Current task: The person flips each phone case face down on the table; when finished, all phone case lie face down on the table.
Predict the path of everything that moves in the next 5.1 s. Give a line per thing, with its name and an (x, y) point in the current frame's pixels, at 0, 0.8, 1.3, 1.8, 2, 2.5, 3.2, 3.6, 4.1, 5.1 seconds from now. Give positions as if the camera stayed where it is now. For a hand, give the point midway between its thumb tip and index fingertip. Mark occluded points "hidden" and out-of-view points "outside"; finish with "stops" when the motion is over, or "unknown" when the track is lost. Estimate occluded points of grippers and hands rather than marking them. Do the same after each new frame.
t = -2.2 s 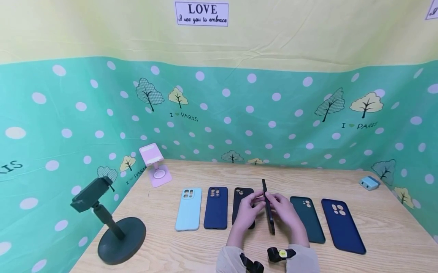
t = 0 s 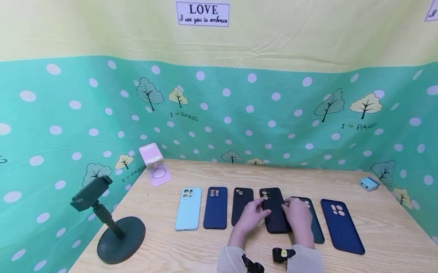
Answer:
dark green phone case: (307, 220) (307, 220) (307, 220) (307, 220) (306, 219) (304, 217) (302, 215) (300, 214) (296, 213) (292, 211)
left hand: (266, 205) (271, 202) (296, 214) (297, 217) (298, 219) (298, 216) (293, 210) (291, 208) (288, 206) (286, 203)
right hand: (283, 207) (297, 202) (317, 207) (316, 211) (315, 213) (313, 212) (310, 211) (308, 210) (303, 210) (296, 211)

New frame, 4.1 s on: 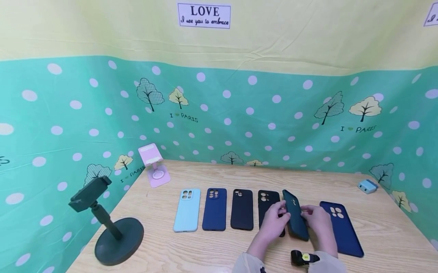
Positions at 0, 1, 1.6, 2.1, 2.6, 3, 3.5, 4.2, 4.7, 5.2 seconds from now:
left hand: (287, 208) (285, 205) (284, 204) (285, 205) (287, 207) (288, 209) (291, 213) (296, 219) stops
right hand: (303, 212) (295, 213) (293, 211) (293, 209) (291, 206) (291, 205) (295, 206) (308, 210) (311, 215) (310, 217)

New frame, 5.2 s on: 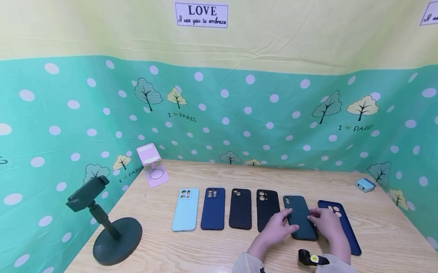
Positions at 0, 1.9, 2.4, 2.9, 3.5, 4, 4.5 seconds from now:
large navy blue phone case: (339, 227) (335, 222) (334, 220) (331, 220) (325, 219) (325, 218) hidden
left hand: (295, 219) (325, 220) (325, 217) (321, 215) (321, 211) (323, 211) unknown

